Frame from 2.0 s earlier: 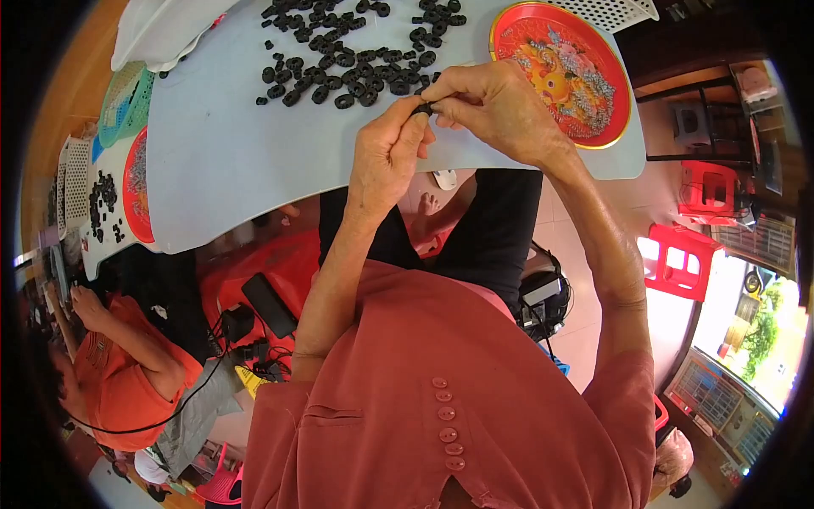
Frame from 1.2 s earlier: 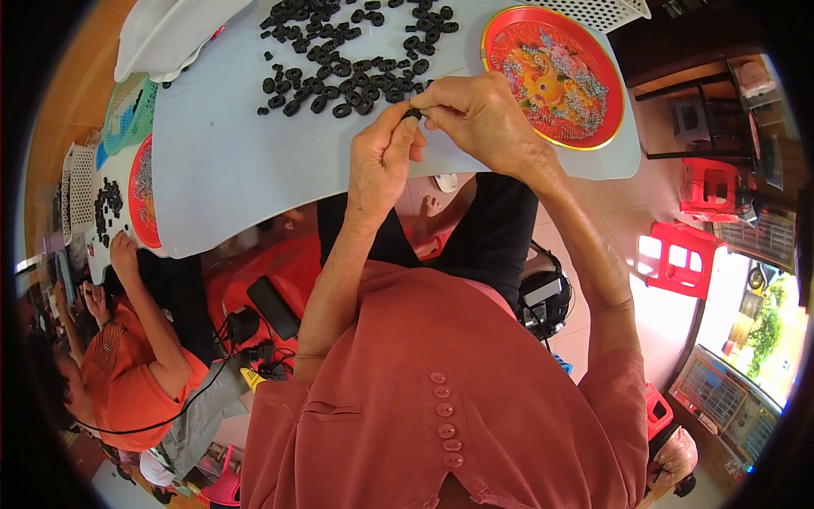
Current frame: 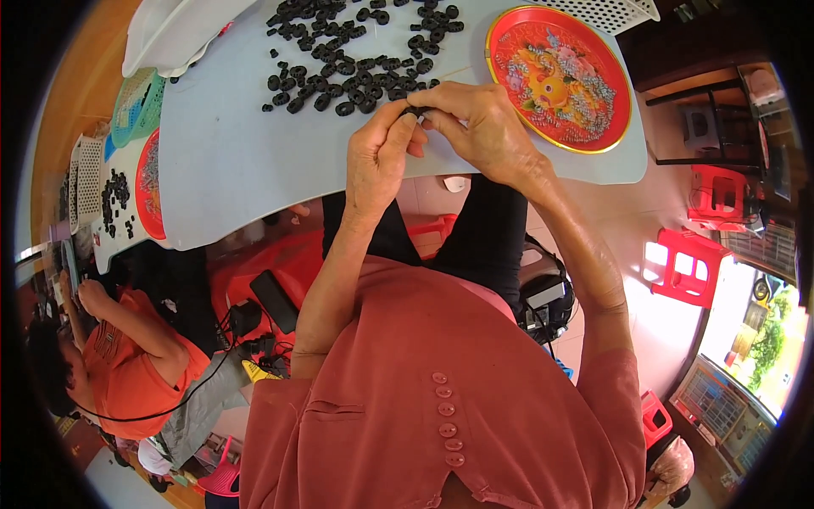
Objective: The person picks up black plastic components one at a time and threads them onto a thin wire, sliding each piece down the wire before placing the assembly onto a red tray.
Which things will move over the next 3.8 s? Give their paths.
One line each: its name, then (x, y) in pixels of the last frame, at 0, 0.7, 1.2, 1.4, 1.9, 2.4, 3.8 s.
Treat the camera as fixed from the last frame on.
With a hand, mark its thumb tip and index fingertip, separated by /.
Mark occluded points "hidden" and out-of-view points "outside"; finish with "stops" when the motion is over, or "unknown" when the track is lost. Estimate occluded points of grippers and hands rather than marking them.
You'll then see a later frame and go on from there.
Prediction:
left hand: (410, 118)/(419, 106) (412, 118)/(423, 113) (414, 119)/(422, 110) (416, 118)/(423, 112) (412, 119)/(421, 106) (411, 116)/(421, 109) (392, 98)/(415, 91)
right hand: (435, 110)/(415, 100) (433, 107)/(419, 100) (433, 108)/(421, 100) (433, 108)/(419, 98) (432, 108)/(421, 102) (437, 116)/(423, 102) (403, 116)/(372, 74)

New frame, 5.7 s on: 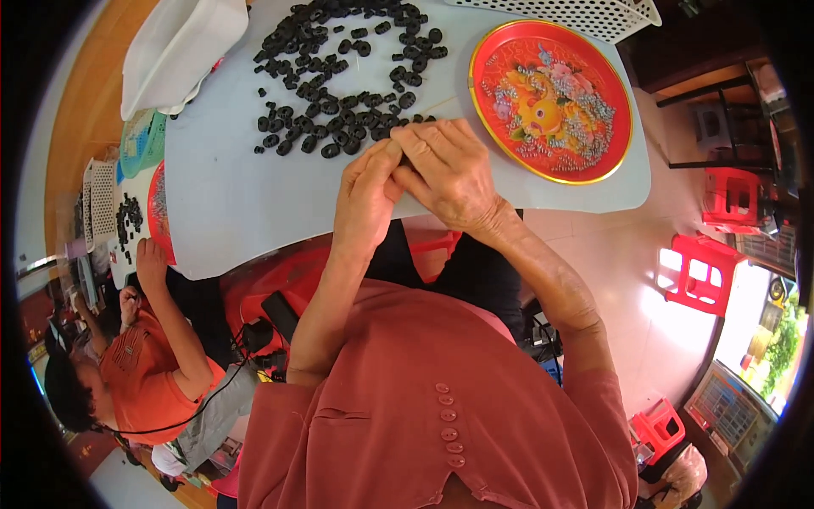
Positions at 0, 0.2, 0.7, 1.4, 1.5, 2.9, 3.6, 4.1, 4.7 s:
black oval plastic cord lock: (404, 159) (388, 163) hidden hidden hidden hidden hidden hidden hidden
black oval plastic cord lock: (362, 48) (362, 48) (362, 48) (360, 59) (374, 81) (394, 143) (399, 146) stops
tiny metal spring: hidden hidden hidden hidden hidden hidden (531, 77) (496, 84) (405, 141)
left hand: (387, 143)/(409, 140) (360, 148)/(386, 147) (364, 144)/(392, 156) (381, 152)/(399, 156) (365, 139)/(368, 122) (395, 150)/(400, 131) (403, 154)/(406, 136) (408, 153)/(414, 136) (414, 152)/(421, 134)
right hand: (398, 169)/(400, 130) (393, 180)/(393, 137) outside (371, 61)/(364, 51) (385, 87)/(382, 78) (529, 86)/(527, 78) (540, 85)/(540, 76) (503, 88)/(506, 81) (422, 138)/(415, 136)

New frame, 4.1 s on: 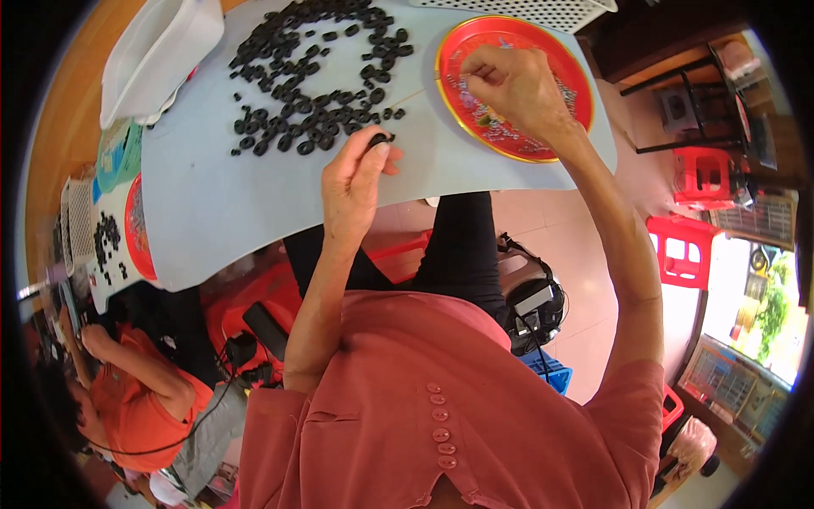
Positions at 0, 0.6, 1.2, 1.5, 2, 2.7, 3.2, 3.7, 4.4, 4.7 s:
black oval plastic cord lock: (378, 140) (379, 140) (350, 145) (356, 144) stops
small black plastic plunger: (324, 51) (324, 51) (324, 51) (324, 51) (332, 77) (349, 128) (364, 122) (356, 139) stops
tiny metal spring: (463, 78) (379, 135) (352, 139) (358, 138) (359, 139) (352, 135) hidden hidden hidden hidden
left hand: (383, 148)/(387, 132) (388, 147)/(394, 130) (356, 152)/(364, 138) stops
right hand: (470, 81)/(472, 75) (396, 130)/(388, 129) (351, 64)/(347, 56) (345, 46)/(336, 41) (345, 52)/(340, 45) (365, 132)/(365, 129) (373, 119)/(363, 117) (371, 139)/(360, 135) (373, 131)/(359, 127) (374, 130)/(360, 129)

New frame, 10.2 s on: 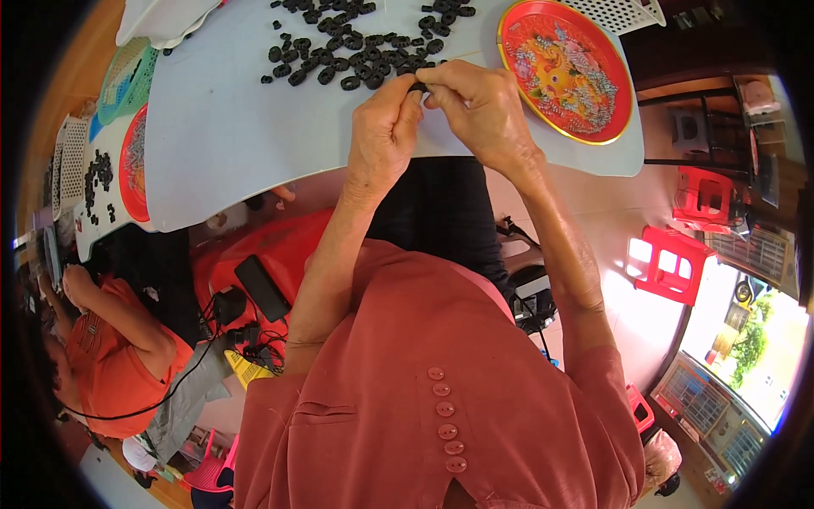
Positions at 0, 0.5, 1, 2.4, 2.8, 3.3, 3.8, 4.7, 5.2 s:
small black plastic plunger: hidden hidden (422, 86) (461, 39) hidden hidden hidden hidden hidden
right hand: (438, 87)/(429, 76) (434, 87)/(419, 73) (435, 86)/(422, 71) (469, 38)/(462, 31) (409, 9)/(397, 1) (386, 4)/outside (392, 1)/outside (435, 82)/(428, 79) (428, 83)/(417, 83)

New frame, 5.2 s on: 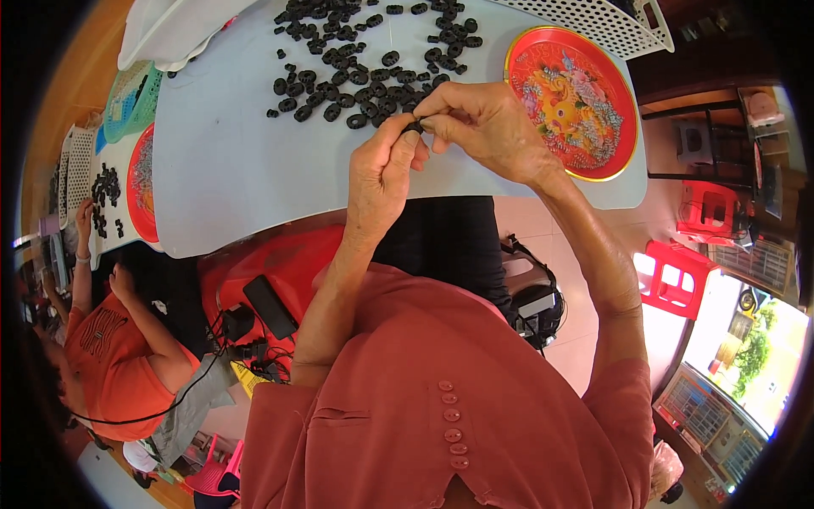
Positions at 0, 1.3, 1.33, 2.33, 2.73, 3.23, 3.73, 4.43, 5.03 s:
black oval plastic cord lock: (412, 127) (417, 124) (417, 124) (411, 116) (413, 117) (412, 113) (408, 111) (404, 114) (402, 122)
left hand: (412, 134)/(422, 123) (418, 131)/(426, 119) (418, 131)/(426, 119) (413, 123)/(422, 114) (413, 126)/(422, 116) (410, 120)/(421, 114) (398, 118)/(413, 104) (398, 113)/(413, 110) (391, 116)/(415, 113)
right hand: (433, 121)/(422, 121) (439, 119)/(427, 118) (438, 119)/(426, 118) (430, 110)/(416, 105) (434, 114)/(416, 112) (434, 114)/(415, 107) (419, 134)/(412, 93) (400, 139)/(406, 100) (399, 139)/(401, 102)

